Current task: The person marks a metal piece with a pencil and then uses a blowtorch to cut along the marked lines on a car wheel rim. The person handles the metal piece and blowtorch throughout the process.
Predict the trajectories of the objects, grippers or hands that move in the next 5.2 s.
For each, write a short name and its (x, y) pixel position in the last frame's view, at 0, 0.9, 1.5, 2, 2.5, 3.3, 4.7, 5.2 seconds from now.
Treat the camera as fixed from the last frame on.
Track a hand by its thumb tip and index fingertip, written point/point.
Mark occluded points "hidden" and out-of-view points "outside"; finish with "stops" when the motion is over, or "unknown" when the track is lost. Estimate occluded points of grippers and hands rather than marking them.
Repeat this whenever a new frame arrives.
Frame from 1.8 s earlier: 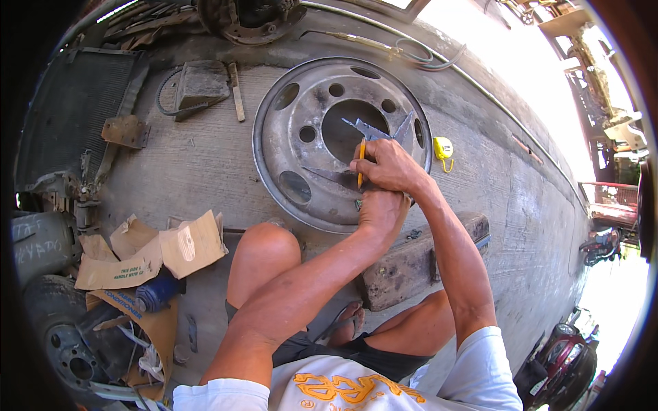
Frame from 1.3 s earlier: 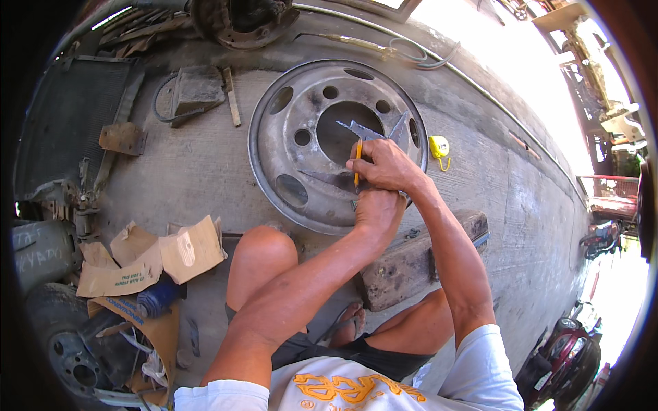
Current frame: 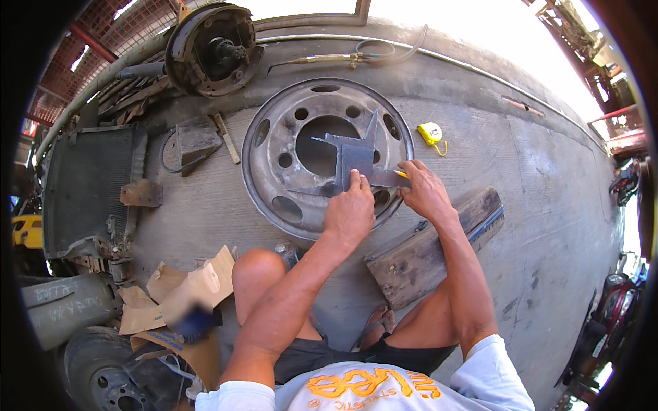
yellow pencil: (403, 175) (376, 193) (381, 186) (374, 187) (409, 174) (341, 236) (341, 234) (399, 169)
small rectangular metal plate: (357, 161) (363, 171) (361, 172) (363, 171) (375, 166) (313, 160) (329, 166) (330, 165)
left hand: (360, 203)/(356, 178) (316, 194)/(311, 179) (314, 191)/(307, 179) (317, 188)/(307, 183) (317, 187)/(307, 173) (312, 159)/(308, 167) (327, 169)/(316, 175) (329, 169)/(317, 175)
right hand: (405, 188)/(403, 170) (362, 205)/(387, 186) (361, 200)/(382, 186) (354, 200)/(383, 188) (386, 179)/(393, 184) (330, 248)/(341, 239) (335, 249)/(349, 241) (386, 164)/(383, 172)

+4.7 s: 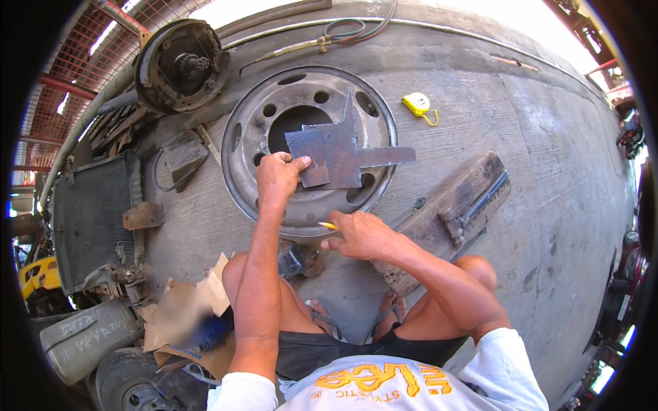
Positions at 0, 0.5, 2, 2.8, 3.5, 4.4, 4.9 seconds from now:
yellow pencil: (330, 226) (374, 148) (343, 133) (366, 209) (356, 211) (356, 194) (395, 224)
left hand: (306, 161)/(297, 169) (308, 160)/(298, 168) (308, 161)/(297, 168) (308, 168)/(300, 174) (311, 167)/(298, 175) (300, 157)/(292, 160) (313, 161)/(310, 165)
right hand: (324, 242)/(340, 232) (356, 146)/(359, 155) (331, 131)/(333, 133) (357, 208)/(356, 202) (346, 212)/(350, 212) (371, 193)/(372, 191) (394, 171)/(384, 177)

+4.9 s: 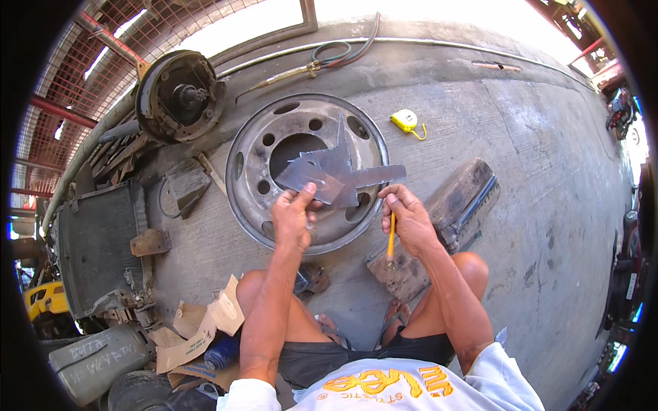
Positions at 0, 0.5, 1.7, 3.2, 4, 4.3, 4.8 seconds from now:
yellow pencil: (392, 236) (387, 225) hidden (378, 154) (341, 126) (329, 147) (342, 148)
small rectangular metal plate: (309, 181) (335, 183) (337, 174) (338, 169) stops
left hand: (312, 185)/(309, 188) (312, 188)/(312, 207) (318, 178)/(310, 188) (326, 170)/(312, 192) stops
right hand: (387, 188)/(379, 194) (353, 177)/(352, 187) (351, 179)/(369, 166) (379, 128)/(376, 133) (352, 139)/(349, 137) (345, 146)/(337, 143) (377, 144)/(378, 145)

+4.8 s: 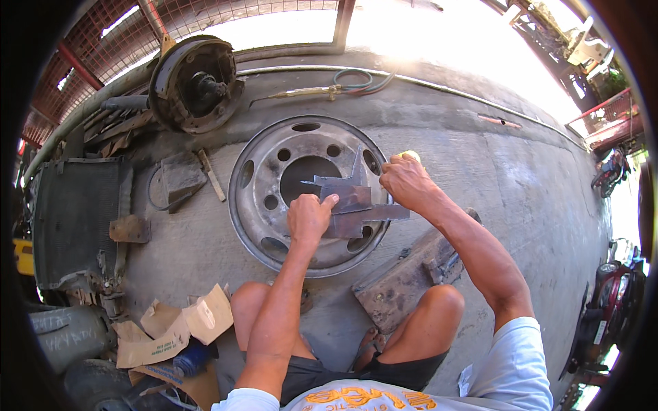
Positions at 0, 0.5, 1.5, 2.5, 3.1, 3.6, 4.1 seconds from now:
yellow pencil: (355, 179) (366, 183) (423, 184) (408, 205) (364, 236) stops
small rectangular metal plate: (347, 198) (347, 198) (403, 268) (391, 273) (341, 220) stops
left hand: (337, 198)/(319, 215) (336, 198)/(317, 214) (396, 267)/(375, 279) (381, 270)/(367, 268) (339, 199)/(332, 189) stops
right hand: (388, 182)/(388, 183) (377, 183)/(373, 183) (424, 191)/(424, 193) (409, 214)/(411, 216) (353, 245)/(352, 250) (352, 238)/(352, 247) (353, 239)/(352, 247)

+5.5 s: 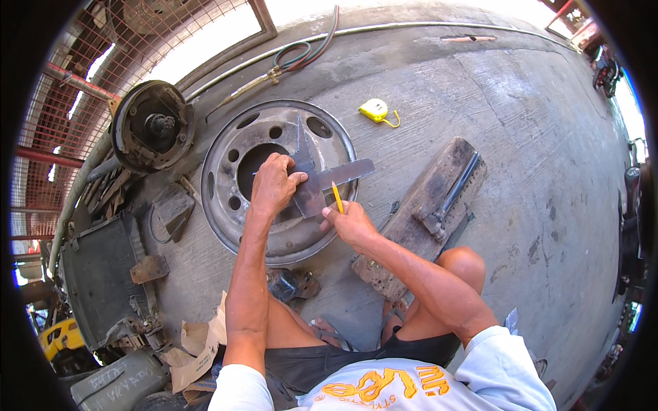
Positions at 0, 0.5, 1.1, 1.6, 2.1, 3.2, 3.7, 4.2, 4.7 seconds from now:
yellow pencil: (337, 198) (331, 175) (322, 176) (327, 174) (323, 178) (334, 187) (327, 188) (330, 176) (424, 140)
large jagged metal sheet: (313, 173) (313, 173) (313, 173) (313, 173) (313, 173) (313, 173) (300, 171) (294, 169) (302, 180)
small rectangular metal plate: (309, 193) (310, 195) (311, 196) (312, 195) (312, 196) (307, 190) (310, 188) (309, 182) (381, 156)
left hand: (303, 177)/(290, 167) (308, 180)/(292, 168) (309, 180)/(295, 168) (310, 179)/(295, 168) (308, 179)/(294, 168) (219, 151)/(205, 158) (238, 157)/(225, 160) (230, 159)/(220, 164) (226, 158)/(216, 163)
right hand: (322, 209)/(323, 218) (335, 186)/(340, 178) (327, 184)/(333, 187) (336, 178)/(340, 182) (328, 181)/(333, 184) (322, 200)/(345, 202) (320, 206)/(340, 204) (324, 194)/(341, 190) (408, 164)/(410, 163)

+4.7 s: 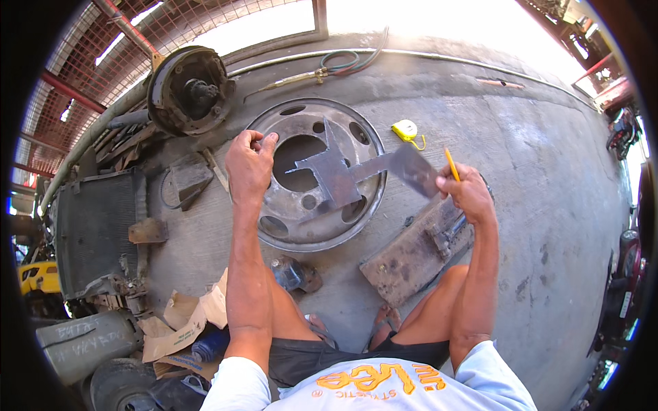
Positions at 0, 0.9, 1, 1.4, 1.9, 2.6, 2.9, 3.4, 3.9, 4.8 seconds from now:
yellow pencil: (452, 165) (419, 159) (407, 148) (377, 126) (464, 176) outside (542, 381) (614, 267) hidden hidden
large jagged metal sheet: (334, 176) (334, 176) (335, 177) (321, 170) (311, 166) stops
small rectangular metal plate: (414, 171) (407, 252) (407, 252) (407, 252) (407, 252) (407, 252) (407, 252) (407, 252) (407, 252) hidden
left hand: (273, 137)/(260, 140) (250, 128)/(240, 136) (246, 130)/(237, 139) (247, 134)/(238, 144) (228, 163)/(214, 161) outside outside (563, 335)/(516, 378) (609, 169)/(590, 186) (594, 152)/(597, 174)
right hand: (435, 182)/(435, 182) (406, 167)/(408, 176) (396, 154)/(395, 163) (363, 137)/(371, 139) (458, 174)/(456, 185) outside (548, 390)/(543, 385) (619, 267)/(612, 267) unknown

